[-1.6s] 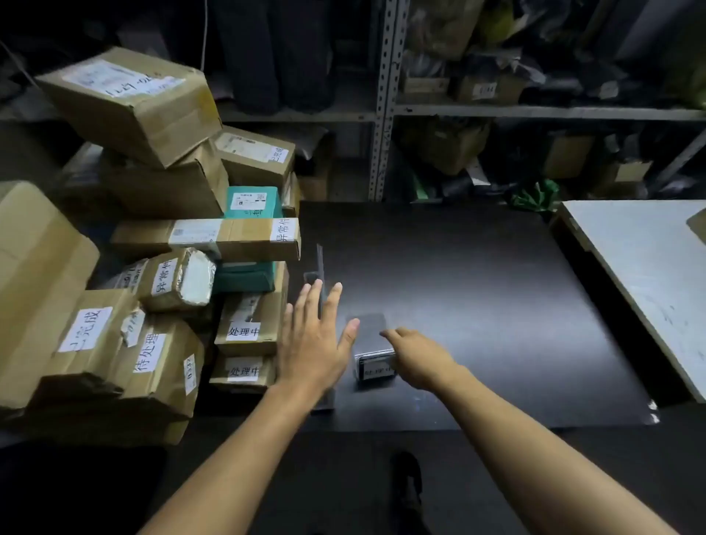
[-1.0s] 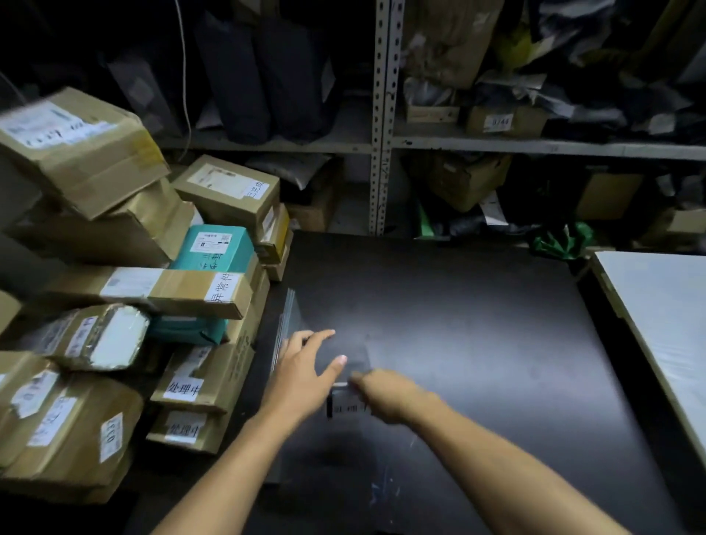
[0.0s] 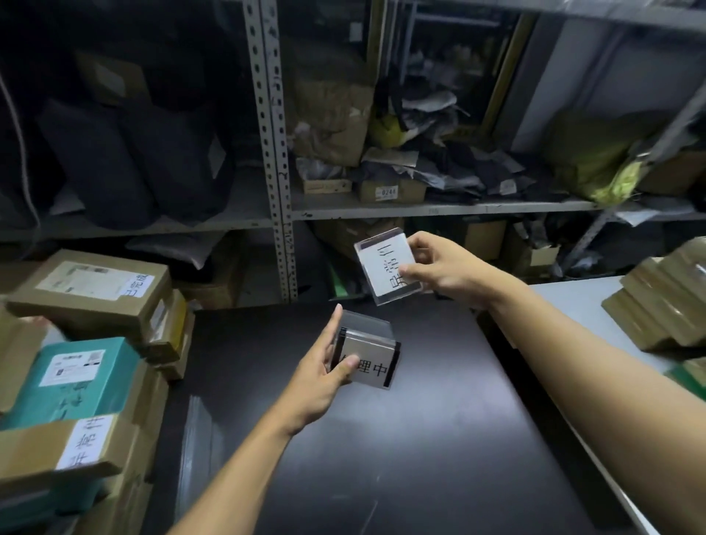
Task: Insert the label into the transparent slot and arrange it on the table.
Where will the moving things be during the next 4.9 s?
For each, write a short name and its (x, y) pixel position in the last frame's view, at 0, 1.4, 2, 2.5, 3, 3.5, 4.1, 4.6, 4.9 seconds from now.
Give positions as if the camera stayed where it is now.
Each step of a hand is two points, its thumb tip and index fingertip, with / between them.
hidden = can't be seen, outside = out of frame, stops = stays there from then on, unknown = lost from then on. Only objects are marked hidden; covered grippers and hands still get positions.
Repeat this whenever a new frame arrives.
clear sign holder labeled 处理中: (366, 360) (391, 298) (402, 288) (393, 293) (383, 308) (352, 311) (350, 288) (348, 295) (338, 301)
clear sign holder labeled 异常件: (388, 266) (443, 301) (438, 323) stops
clear sign holder labeled 已完成: hidden hidden hidden hidden (384, 236) (406, 257) (384, 327) (379, 330) (379, 330)
left hand: (359, 356)/(341, 304) (381, 301)/(384, 290) (395, 289)/(391, 281) (385, 293)/(373, 273) (375, 305)/(352, 262) (341, 311)/(335, 281) (342, 291)/(334, 269) (341, 296)/(332, 276) (330, 302)/(323, 277)
right hand: (399, 270)/(397, 260) (454, 302)/(458, 294) (453, 321)/(448, 315) (394, 262)/(394, 278) (398, 244)/(404, 211) (415, 245)/(401, 234) (390, 321)/(380, 319) (380, 290)/(368, 284) (347, 271)/(340, 287)

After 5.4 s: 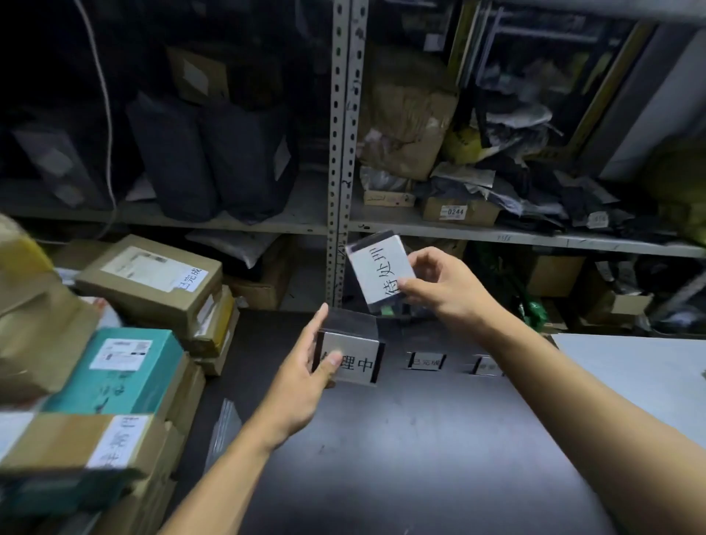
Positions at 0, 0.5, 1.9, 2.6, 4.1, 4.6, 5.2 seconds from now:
clear sign holder labeled 处理中: (350, 359) (349, 370) (300, 334) (297, 336) (282, 356) stops
clear sign holder labeled 待处理: (382, 269) (358, 305) (362, 355) hidden (362, 360) stops
left hand: (343, 350)/(327, 301) (330, 372)/(302, 306) (301, 319)/(284, 290) (291, 326)/(283, 310) (259, 349)/(251, 326) (215, 519)/(185, 479) (183, 527)/(184, 472)
right hand: (398, 281)/(401, 268) (368, 313)/(374, 275) (375, 347)/(377, 347) (315, 305)/(313, 305) (280, 365)/(292, 341) (223, 499)/(234, 480) (205, 533)/(205, 531)

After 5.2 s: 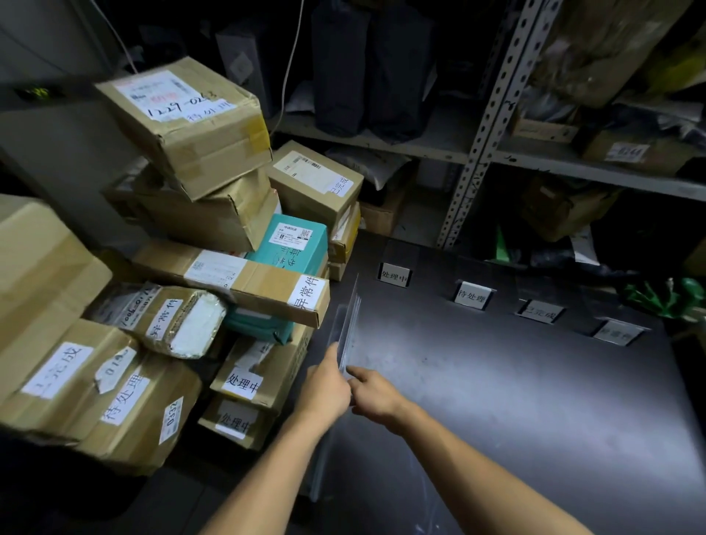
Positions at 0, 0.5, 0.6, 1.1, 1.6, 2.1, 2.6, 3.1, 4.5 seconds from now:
long clear plastic divider: (338, 375) (392, 315) (410, 317) (430, 338) stops
long clear plastic divider: hidden hidden hidden hidden hidden hidden (340, 386) (345, 356) (414, 444)
left hand: (336, 372)/(334, 336) (395, 326)/(389, 289) (413, 330)/(407, 295) (441, 332)/(441, 306) (447, 329)/(442, 303) (363, 344)/(363, 323) (342, 397)/(341, 364) (342, 364)/(339, 332) (428, 451)/(428, 407)
right hand: (349, 382)/(344, 384) (419, 276)/(406, 286) (430, 272)/(425, 275) (446, 303)/(445, 285) (449, 301)/(453, 289) (399, 316)/(402, 300) (344, 375)/(348, 354) (356, 357)/(348, 353) (438, 406)/(436, 398)

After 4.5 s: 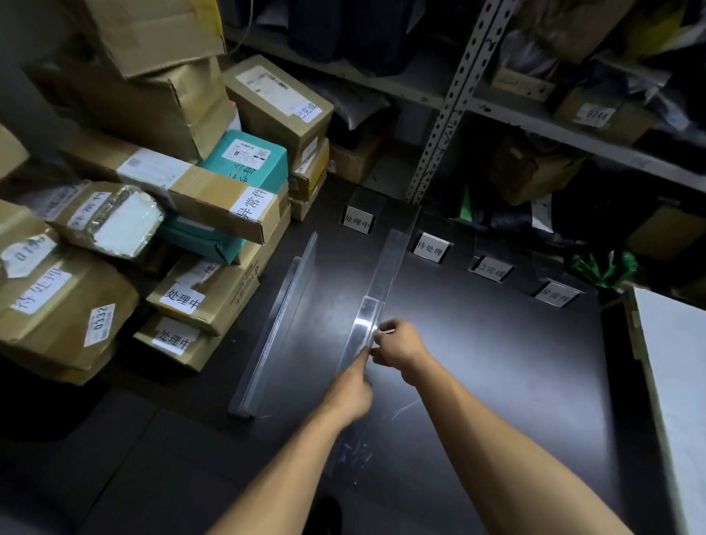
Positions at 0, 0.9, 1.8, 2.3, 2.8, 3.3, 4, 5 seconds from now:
long clear plastic divider: hidden hidden (298, 268) (420, 251) (474, 299) (460, 313) (467, 319) (461, 322)
left hand: (362, 375)/(369, 337) (292, 308)/(276, 276) (291, 275)/(295, 240) (442, 261)/(447, 217) (502, 302)/(505, 265) (487, 315)/(488, 285) (492, 316)/(486, 282) (281, 337)/(275, 304)
right hand: (379, 337)/(378, 331) (311, 298)/(314, 287) (306, 238)/(297, 246) (443, 220)/(430, 206) (501, 262)/(490, 252) (483, 279)/(477, 273) (497, 284)/(495, 282) (285, 319)/(296, 306)

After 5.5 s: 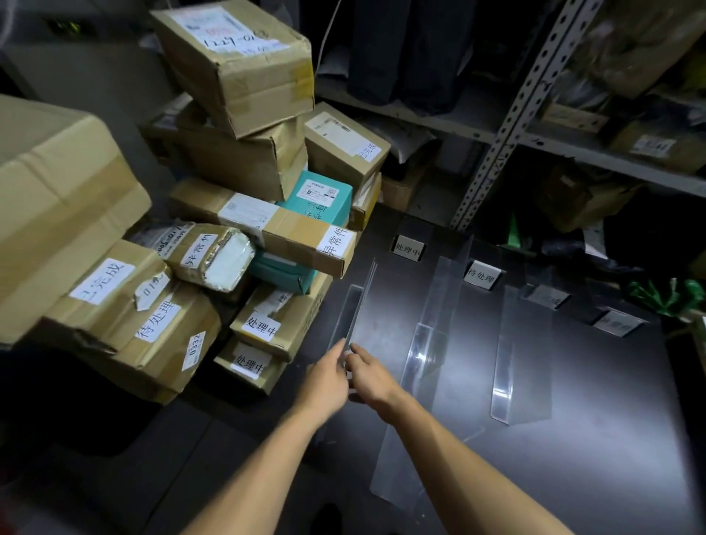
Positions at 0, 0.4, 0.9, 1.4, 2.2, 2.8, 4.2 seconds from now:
long clear plastic divider: (345, 355) (376, 325) (496, 350) (510, 446) (503, 453) (502, 438) (502, 438)
left hand: (339, 359)/(342, 334) (375, 343)/(383, 306) (531, 402)/(535, 350) (540, 494)/(542, 442) (553, 512)/(532, 454) (544, 475)/(529, 423) (369, 333)/(378, 302)
right hand: (347, 352)/(347, 342) (392, 306)/(373, 320) (539, 351)/(512, 332) (552, 444)/(554, 456) (548, 419)/(546, 400) (559, 407)/(566, 391) (375, 302)/(361, 314)

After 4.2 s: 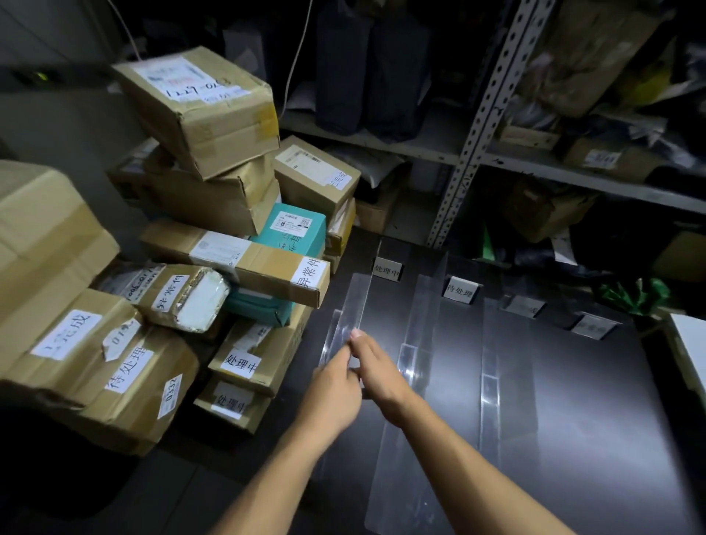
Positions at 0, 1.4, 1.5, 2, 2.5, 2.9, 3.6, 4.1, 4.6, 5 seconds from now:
long clear plastic divider: (349, 344) (578, 380) stops
long clear plastic divider: hidden hidden hidden hidden hidden hidden (331, 355) (487, 321) (638, 433) (620, 505)
left hand: (348, 362)/(357, 330) (624, 395)/(608, 368) (622, 399)/(606, 373) (634, 402)/(609, 369) (508, 370)/(511, 344) (336, 395)/(322, 363) (330, 381)/(334, 350) (495, 364)/(503, 318) (679, 497)/(668, 439) outside/(646, 504)
right hand: (353, 330)/(340, 343) (609, 363)/(594, 347) (605, 368)/(587, 353) (622, 367)/(615, 357) (535, 332)/(530, 311) (363, 377)/(367, 358) (345, 372)/(348, 358) (497, 318)/(493, 284) (663, 432)/(642, 399) (644, 499)/(625, 483)

